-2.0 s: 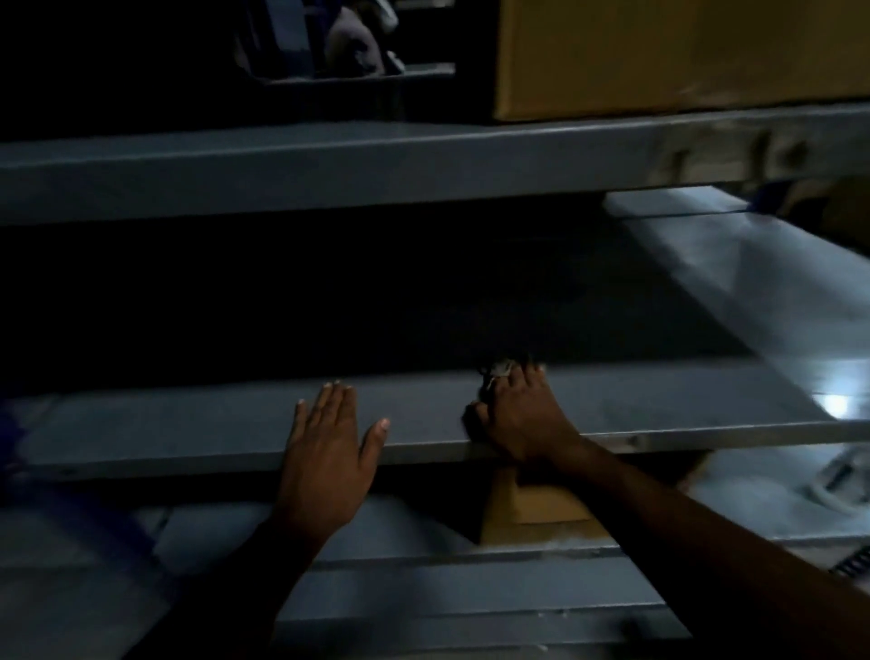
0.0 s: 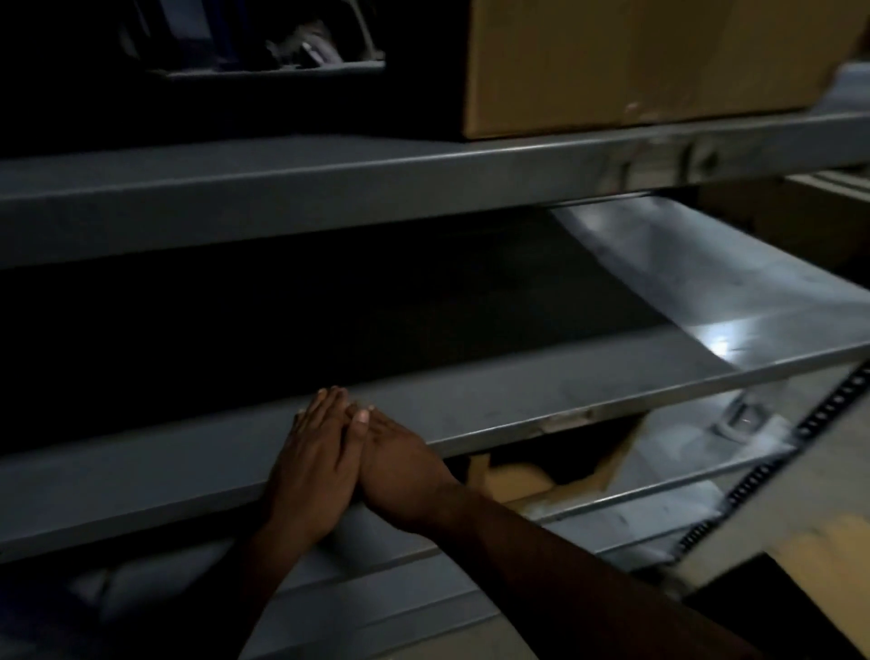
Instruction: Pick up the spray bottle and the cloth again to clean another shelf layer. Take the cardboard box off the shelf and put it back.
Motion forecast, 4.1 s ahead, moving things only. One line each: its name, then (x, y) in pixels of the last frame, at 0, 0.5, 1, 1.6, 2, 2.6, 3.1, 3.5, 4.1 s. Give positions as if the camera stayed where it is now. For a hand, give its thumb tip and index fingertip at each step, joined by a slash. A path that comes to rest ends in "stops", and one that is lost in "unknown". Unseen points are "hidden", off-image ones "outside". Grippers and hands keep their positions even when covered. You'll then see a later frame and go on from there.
grey cleaning cloth: hidden hidden (758, 325) (861, 337) (730, 465) (693, 435) stops

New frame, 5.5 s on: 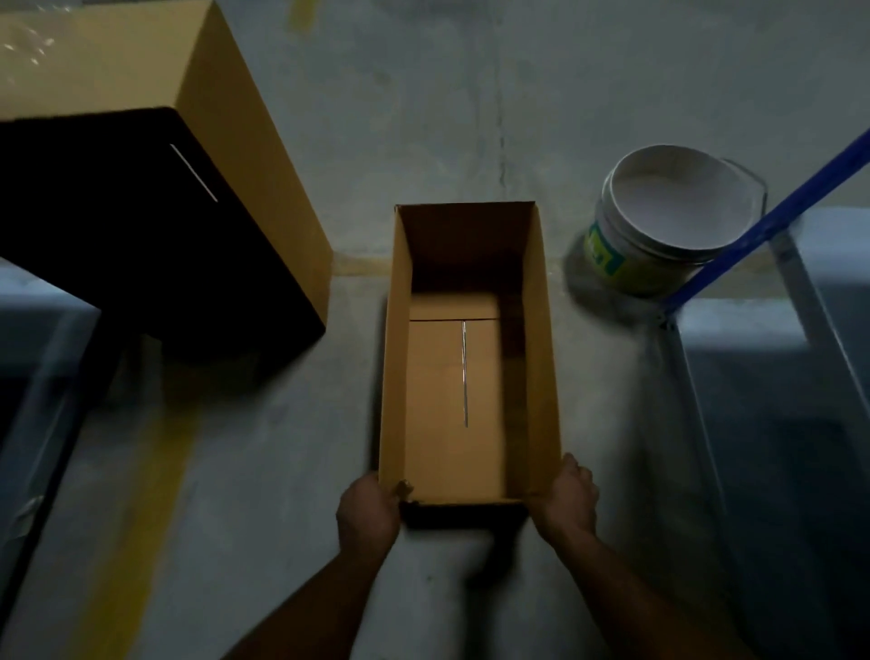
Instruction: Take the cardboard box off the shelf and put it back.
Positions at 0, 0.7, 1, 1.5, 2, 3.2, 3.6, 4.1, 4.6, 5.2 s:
open cardboard bin box: (466, 361) (576, 286) hidden hidden hidden hidden hidden hidden hidden hidden
left hand: (400, 488)/(390, 488) (306, 92)/(282, 135) unknown
right hand: (532, 496)/(558, 470) (823, 98)/(805, 105) unknown

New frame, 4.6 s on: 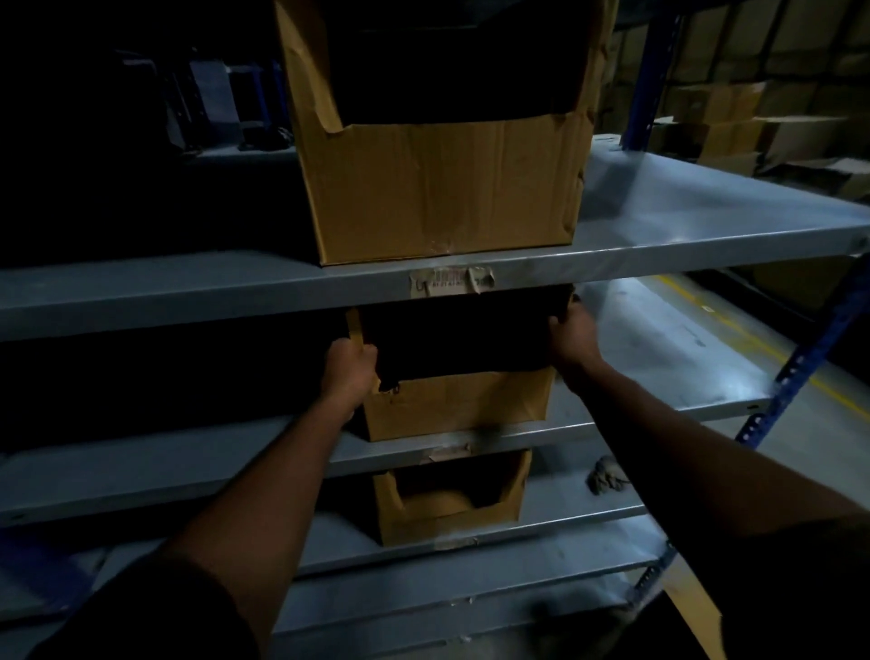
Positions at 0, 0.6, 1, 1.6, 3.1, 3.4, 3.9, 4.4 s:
open cardboard bin box: (451, 499) (451, 499) (451, 499) (453, 496) outside outside hidden hidden
left hand: (367, 347)/(377, 361) (373, 351)/(379, 370) (382, 487)/(380, 501) (391, 474)/(379, 488) outside outside unknown
right hand: (550, 318)/(548, 307) (544, 320)/(547, 316) (552, 446)/(555, 456) (512, 451)/(515, 452) outside unknown

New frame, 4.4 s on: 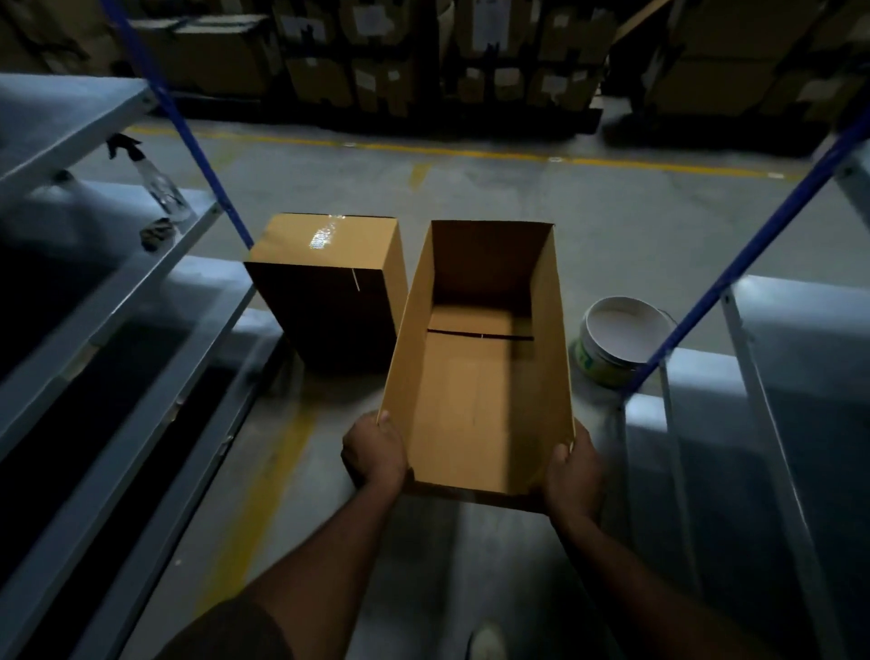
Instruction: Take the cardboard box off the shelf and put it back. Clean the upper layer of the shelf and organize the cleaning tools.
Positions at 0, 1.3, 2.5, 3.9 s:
grey cleaning cloth: (158, 234) (158, 234) (158, 234) (125, 234)
open cardboard bin box: (480, 367) (479, 422) (343, 350) hidden
left hand: (380, 412)/(384, 424) (428, 490)/(429, 485) (144, 326)/(146, 348) (106, 221)/(117, 224)
right hand: (563, 442)/(568, 418) (519, 505)/(530, 501) (237, 319)/(245, 334) (108, 164)/(113, 168)

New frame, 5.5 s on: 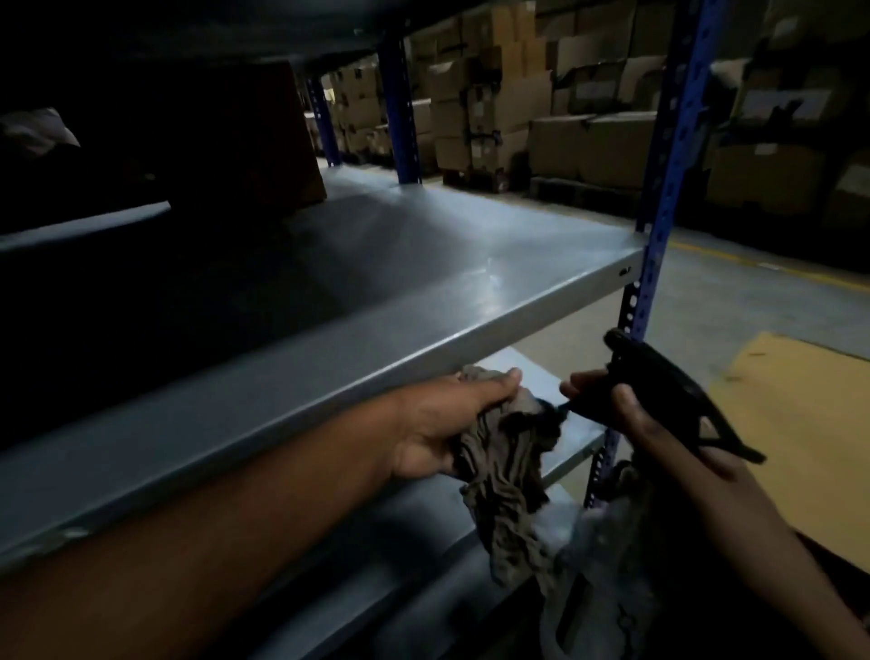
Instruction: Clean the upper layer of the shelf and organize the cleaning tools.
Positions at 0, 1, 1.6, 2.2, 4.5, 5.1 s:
grey cleaning cloth: (506, 469) (507, 433) (516, 424) (520, 425) (501, 117) (477, 139)
clear spray bottle with black trigger: (618, 531) outside (591, 651) (587, 653) outside outside
left hand: (523, 375)/(534, 409) (511, 381)/(531, 391) (513, 374)/(538, 381) (518, 369)/(539, 375) outside outside
right hand: (627, 418)/(577, 416) (526, 493)/(521, 498) (536, 499)/(535, 508) (536, 509)/(535, 513) unknown

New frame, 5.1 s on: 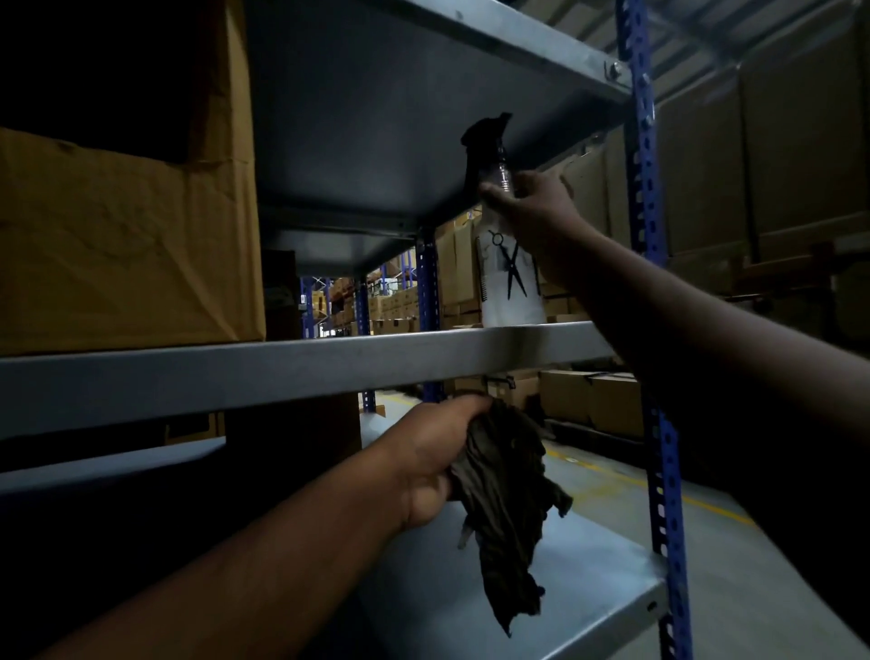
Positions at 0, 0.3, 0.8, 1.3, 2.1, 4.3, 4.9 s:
grey cleaning cloth: (506, 504) (522, 506) (546, 548) (586, 542) (448, 637) hidden hidden
left hand: (491, 406)/(515, 421) (504, 412)/(534, 426) (544, 463)/(545, 476) (474, 549)/(476, 551) (433, 563)/(425, 573) unknown
right hand: (479, 187)/(483, 205) (507, 189)/(505, 235) (587, 520)/(523, 505) (593, 489)/(571, 511) (468, 651)/(455, 630) unknown

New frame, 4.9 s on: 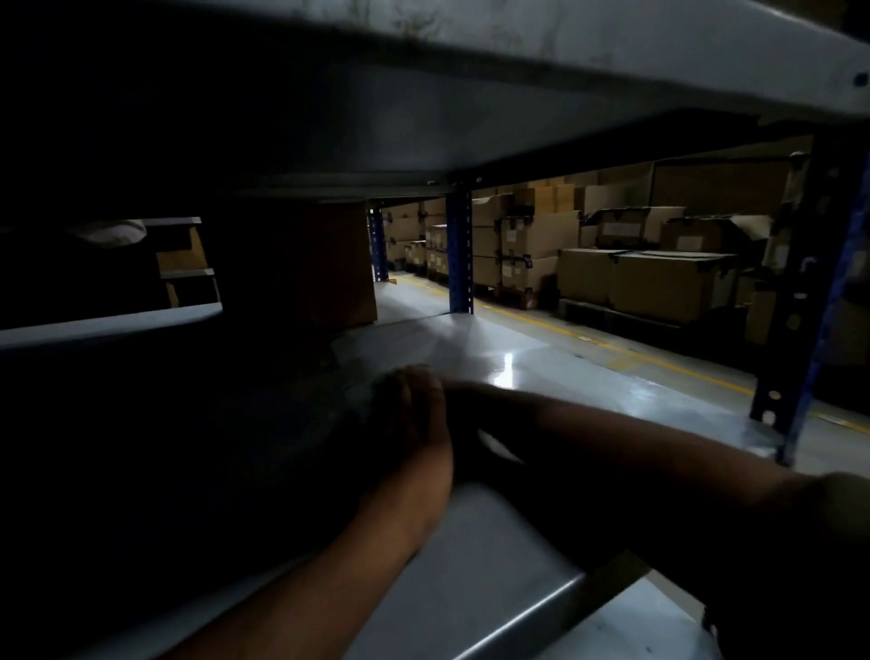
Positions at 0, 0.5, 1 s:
grey cleaning cloth: hidden (645, 388) (675, 465)

